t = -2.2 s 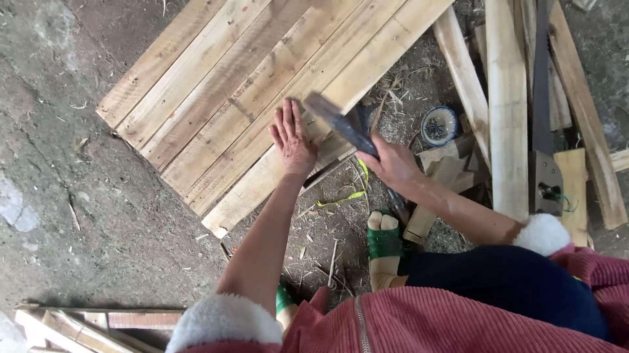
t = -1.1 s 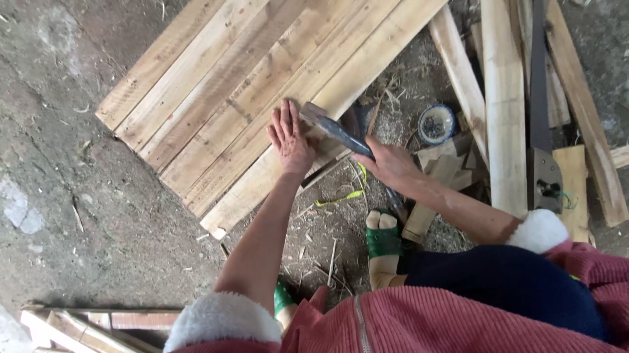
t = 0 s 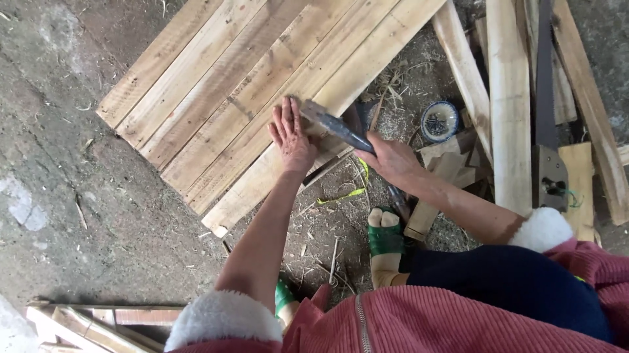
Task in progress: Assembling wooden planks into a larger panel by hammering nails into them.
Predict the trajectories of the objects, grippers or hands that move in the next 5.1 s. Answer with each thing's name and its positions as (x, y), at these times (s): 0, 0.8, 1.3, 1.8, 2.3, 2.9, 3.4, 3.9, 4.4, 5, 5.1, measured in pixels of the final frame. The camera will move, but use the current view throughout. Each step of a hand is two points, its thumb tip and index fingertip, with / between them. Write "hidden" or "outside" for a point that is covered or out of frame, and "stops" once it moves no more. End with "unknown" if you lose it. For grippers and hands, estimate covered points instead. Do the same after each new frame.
claw hammer with dark handle: (348, 134) (350, 129) (348, 135) (351, 129) (350, 129) (350, 127) (347, 131) (348, 129) (353, 137) (363, 131) (364, 129)
left hand: (318, 139)/(291, 100) (317, 138)/(290, 98) (313, 138)/(290, 100) (316, 137)/(290, 99) (317, 139)/(291, 100) (316, 139)/(290, 99) (317, 139)/(291, 99) (314, 143)/(292, 100) (317, 142)/(294, 98) (314, 142)/(303, 105) (311, 141)/(302, 108)
right hand: (357, 151)/(367, 142) (355, 147)/(364, 140) (357, 154)/(367, 148) (359, 147)/(368, 137) (358, 144)/(366, 139) (357, 143)/(367, 135) (355, 146)/(366, 144) (356, 143)/(368, 140) (362, 153)/(370, 143) (369, 147)/(375, 142) (371, 145)/(375, 141)

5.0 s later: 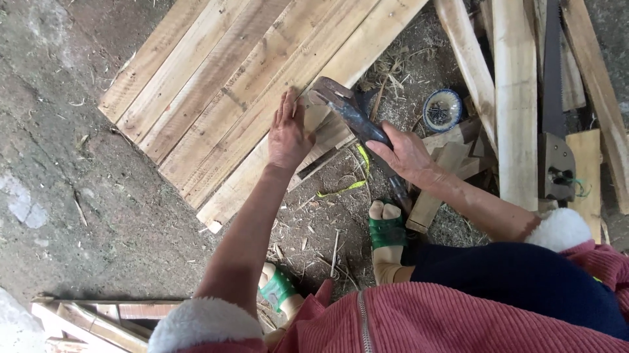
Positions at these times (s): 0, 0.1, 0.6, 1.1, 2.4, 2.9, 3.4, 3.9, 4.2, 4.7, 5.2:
claw hammer with dark handle: (364, 125) (364, 123) (376, 130) (413, 169) hidden (411, 166) (418, 168) (385, 129) (372, 121) (370, 118) (370, 108)
wooden plank panel: (258, 82) (258, 80) (257, 84) (266, 84) (249, 80) (272, 83) (280, 87) (277, 86) (270, 85) stops
left hand: (314, 137)/(302, 98) (311, 135)/(301, 101) (305, 135)/(299, 102) (262, 187)/(285, 189) (221, 168)/(224, 163) (260, 172)/(285, 171) (273, 171)/(303, 169) (329, 129)/(302, 95) (328, 130)/(305, 90) stops
right hand: (370, 142)/(376, 136) (371, 140)/(377, 135) (377, 147)/(387, 144) (418, 183)/(430, 168) (323, 133)/(333, 97) (368, 116)/(364, 103) (403, 171)/(410, 157) (376, 140)/(385, 135) (358, 134)/(369, 122) (360, 133)/(371, 122) (359, 123)/(371, 108)

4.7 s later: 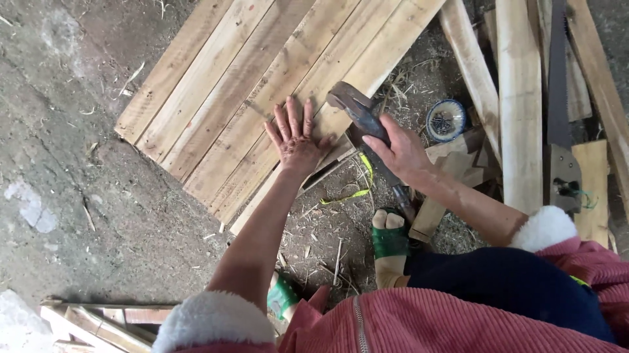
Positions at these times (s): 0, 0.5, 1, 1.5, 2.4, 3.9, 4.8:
claw hammer with dark handle: (371, 126) (371, 116) (371, 121) (437, 185) (423, 189) stops
wooden plank panel: (273, 94) (273, 94) (273, 94) (273, 94) (268, 87) stops
left hand: (333, 137)/(309, 98) (332, 136)/(308, 97) (332, 138)/(308, 98) (310, 140)/(301, 117) (210, 185)/(220, 179) (242, 180)/(271, 185) (249, 183)/(247, 182)
right hand: (361, 139)/(373, 129) (361, 130)/(373, 115) (360, 132)/(372, 118) (432, 193)/(443, 180) (373, 67)/(376, 69) (343, 116)/(351, 81) (313, 175)/(277, 136)

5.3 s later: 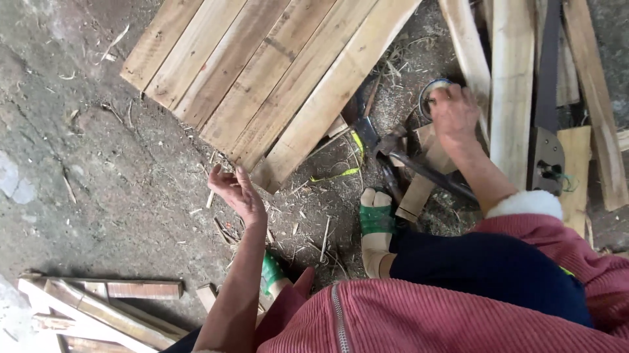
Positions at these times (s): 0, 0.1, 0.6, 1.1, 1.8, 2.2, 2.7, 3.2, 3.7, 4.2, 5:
small metal nail: hidden hidden hidden hidden (444, 104) (424, 98) (342, 122) (317, 130) hidden hidden hidden
left hand: (238, 165)/(217, 164) (257, 158)/(227, 153) (302, 176)/(279, 137) (303, 172)/(279, 135) (307, 150)/(299, 126) (309, 165)/(283, 127) (306, 166)/(283, 129) (309, 172)/(285, 129) (308, 154)/(285, 128) (324, 153)/(297, 133) (307, 139)/(303, 139)
right hand: (430, 104)/(435, 99) (439, 113)/(448, 104) (448, 106)/(453, 107) (450, 105)/(452, 104) (444, 105)/(449, 103) (434, 93)/(439, 90) (345, 119)/(342, 118) (324, 128)/(322, 125) (314, 126)/(310, 125) (306, 128)/(288, 117) (316, 137)/(305, 126)

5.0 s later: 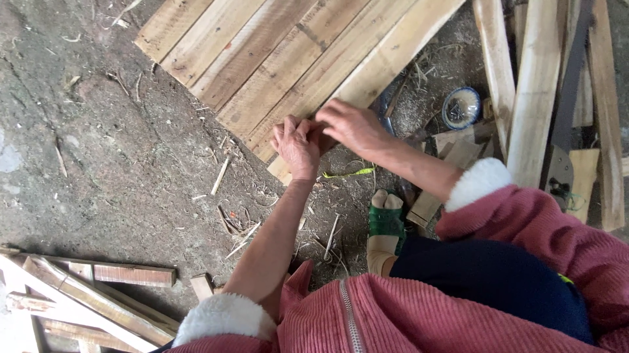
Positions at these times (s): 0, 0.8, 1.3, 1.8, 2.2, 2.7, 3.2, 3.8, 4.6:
claw hammer with dark handle: hidden (417, 165) (359, 147) (352, 143) (353, 143) (355, 144) (355, 147) (399, 148) hidden
right hand: (328, 130)/(320, 117) (416, 176)/(420, 170) (349, 159)/(356, 137) (348, 153)/(355, 137) (348, 153)/(355, 132) (351, 152)/(357, 135) (352, 157)/(359, 139) (395, 160)/(407, 145) (324, 136)/(317, 124)

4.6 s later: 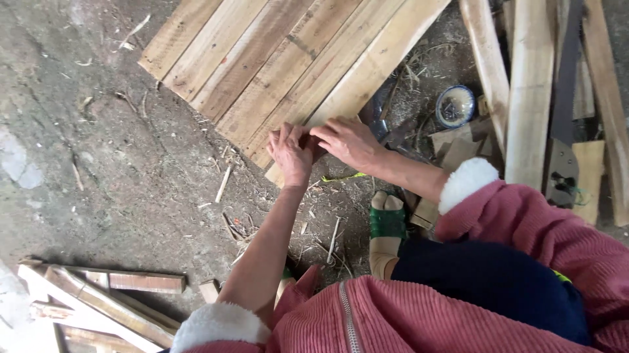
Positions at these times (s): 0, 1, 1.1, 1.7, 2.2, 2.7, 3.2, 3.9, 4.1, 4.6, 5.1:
claw hammer with dark handle: hidden (416, 150) (416, 150) (425, 162) (354, 147) (370, 138) (417, 160) (407, 151) stops
left hand: (315, 139)/(308, 134) (320, 159)/(285, 122) stops
right hand: (322, 142)/(315, 130) (315, 130)/(314, 122) (327, 127)/(327, 117) (416, 166)/(427, 154) (352, 158)/(357, 142) (365, 153)/(375, 133) (392, 141)/(397, 124) (310, 125)/(304, 123) (309, 121)/(312, 121) (439, 108)/(445, 109) (437, 105)/(446, 97)

